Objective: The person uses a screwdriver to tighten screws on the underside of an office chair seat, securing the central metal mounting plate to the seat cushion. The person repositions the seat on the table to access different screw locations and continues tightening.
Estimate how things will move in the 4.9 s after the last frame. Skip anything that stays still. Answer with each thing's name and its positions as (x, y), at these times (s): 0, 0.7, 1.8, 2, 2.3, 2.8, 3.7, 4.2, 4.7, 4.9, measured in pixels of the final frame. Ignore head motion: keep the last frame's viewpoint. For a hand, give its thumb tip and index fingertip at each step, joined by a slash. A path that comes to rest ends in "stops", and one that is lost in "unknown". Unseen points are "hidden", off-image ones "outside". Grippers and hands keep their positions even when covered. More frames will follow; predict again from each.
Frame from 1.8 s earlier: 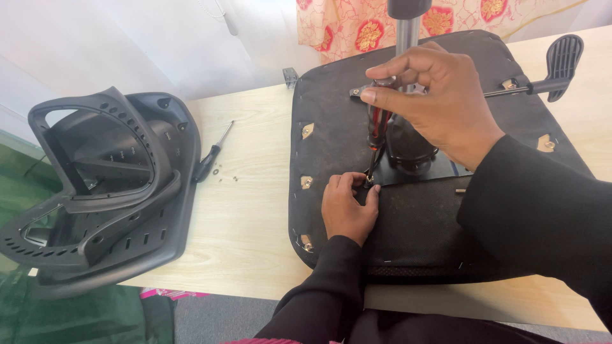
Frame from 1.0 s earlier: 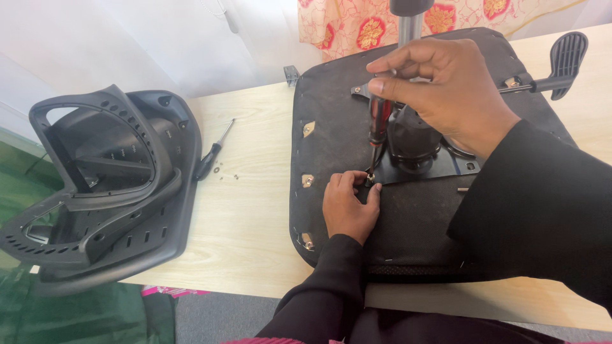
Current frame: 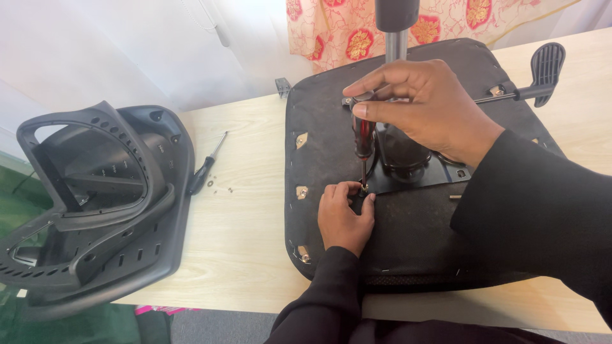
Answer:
right hand: (359, 110)/(350, 95) (368, 95)/(350, 83) (376, 101)/(365, 85) (383, 98)/(367, 82) (371, 105)/(359, 83) (378, 98)/(360, 80) (377, 100)/(372, 83) (376, 102)/(360, 82) (375, 100)/(360, 81) (368, 107)/(368, 86)

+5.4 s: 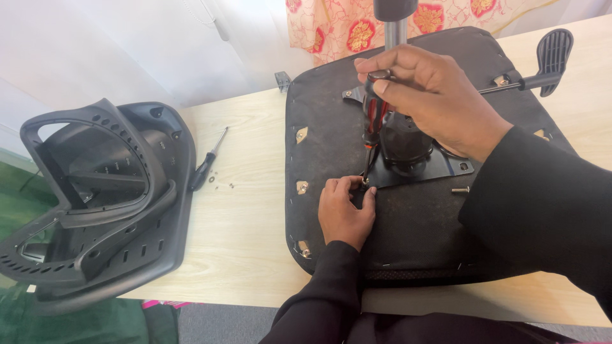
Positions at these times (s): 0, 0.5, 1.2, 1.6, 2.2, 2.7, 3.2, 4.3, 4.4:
red and black screwdriver: (373, 126) (377, 126) (374, 126) (374, 127) (373, 127) (369, 125) (374, 127) (392, 132) (398, 130)
right hand: (375, 90)/(361, 76) (382, 83)/(369, 70) (375, 91)/(368, 74) (381, 86)/(371, 65) (373, 94)/(368, 73) (371, 94)/(361, 74) (380, 91)/(364, 74) (407, 101)/(395, 83) (421, 99)/(411, 80)

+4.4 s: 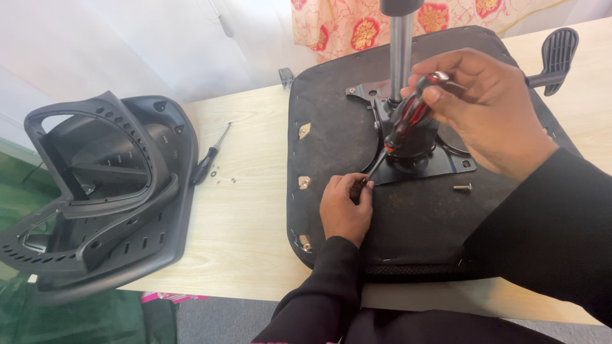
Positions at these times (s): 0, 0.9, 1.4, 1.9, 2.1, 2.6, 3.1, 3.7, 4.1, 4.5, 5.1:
red and black screwdriver: (403, 125) (503, 161) (505, 169) (510, 169) (505, 169) (491, 173) (488, 173) (479, 177) (453, 192) (448, 191) (457, 195)
metal bolt: (364, 183) (371, 185) (445, 193) (404, 185) (390, 183) (360, 177) (317, 173) (322, 172) (325, 180) stops
metal bolt: (463, 187) (463, 187) (463, 187) (467, 188) (461, 189) (361, 173) (320, 168) (325, 167) (329, 173) stops
left hand: (369, 184)/(366, 180) (365, 185)/(368, 176) (443, 195)/(445, 184) (471, 193)/(463, 191) (462, 189)/(456, 187) (358, 171)/(356, 172) (323, 166)/(318, 166) (350, 177)/(341, 167) (382, 180)/(358, 152) (363, 181)/(348, 162) (306, 180)/(283, 193)
right hand: (426, 95)/(416, 75) (574, 133)/(586, 125) (562, 152)/(569, 147) (553, 154)/(558, 150) (551, 155)/(555, 151) (542, 156)/(547, 152) (536, 155)/(540, 151) (515, 169)/(527, 154) (480, 200)/(485, 184) (478, 206)/(485, 178) (464, 279)/(458, 212)

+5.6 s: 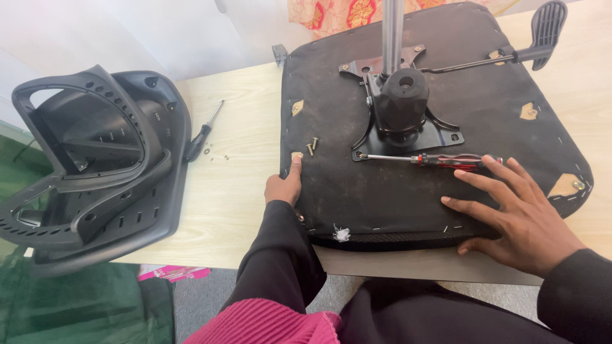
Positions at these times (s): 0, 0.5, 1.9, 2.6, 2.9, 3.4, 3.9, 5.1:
black office chair seat with metal mount: (411, 123) (424, 118) (455, 108) (455, 108) (455, 106) (455, 106) (464, 108) (485, 107)
red and black screwdriver: (437, 161) (437, 161) (510, 124) (424, 154) (557, 157) stops
left hand: (298, 157)/(280, 179) (317, 165)/(301, 189) (327, 125)/(324, 138) (328, 132)/(329, 140) (320, 114)/(323, 130) (314, 114)/(313, 129) (320, 125)/(313, 142) (318, 108)/(277, 96)
right hand: (459, 252)/(446, 200) (495, 238)/(477, 191) (515, 139)/(504, 114) (415, 170)/(420, 142) (409, 245)/(417, 199) (410, 264)/(401, 224) (435, 271)/(420, 232) (482, 281)/(533, 191)

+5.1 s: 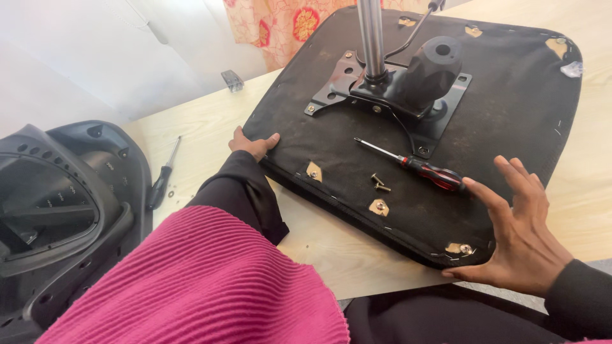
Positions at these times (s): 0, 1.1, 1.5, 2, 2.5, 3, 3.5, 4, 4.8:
black office chair seat with metal mount: (421, 113) (416, 110) (414, 116) (408, 111) (402, 111) (405, 109) (397, 108) (396, 110) (389, 113)
left hand: (277, 136)/(236, 130) (277, 142)/(237, 142) (281, 163)/(239, 167) (287, 177)/(245, 189) (275, 165)/(239, 183) (273, 164)/(248, 184) (277, 180)/(254, 202) (269, 173)/(257, 193) (271, 193)/(263, 213)
right hand: (450, 276)/(471, 183) (525, 173)/(561, 152) (535, 164)/(563, 137) (537, 134)/(555, 110) (520, 148)/(537, 133) (530, 156)/(543, 135) (527, 135)/(536, 114) (520, 154)/(539, 139) (520, 138)/(532, 117)

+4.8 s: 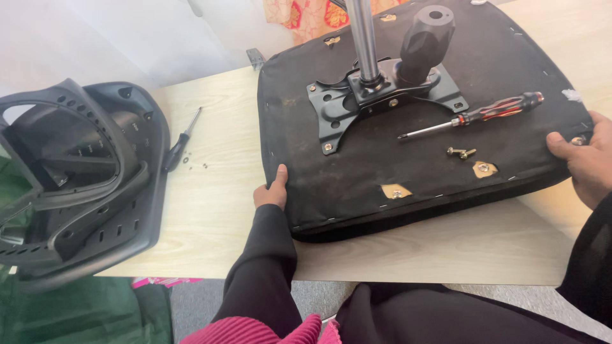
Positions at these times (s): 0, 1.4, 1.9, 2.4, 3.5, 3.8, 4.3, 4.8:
black office chair seat with metal mount: (414, 96) (416, 99) (414, 90) (412, 88) (396, 84) (393, 83) (388, 86) (386, 81)
left hand: (284, 166)/(274, 185) (299, 176)/(290, 195) (326, 190)/(312, 220) (344, 193)/(336, 225) (294, 151)/(284, 169) (300, 159)/(284, 188) (318, 175)/(312, 204) (272, 155)/(248, 176)
right hand: (553, 136)/(571, 114) (516, 155)/(562, 140) (519, 134)/(547, 115) (501, 140)/(520, 117) (455, 167)/(501, 143) (472, 159)/(504, 128) (493, 140)/(524, 100) (489, 157)/(523, 142)

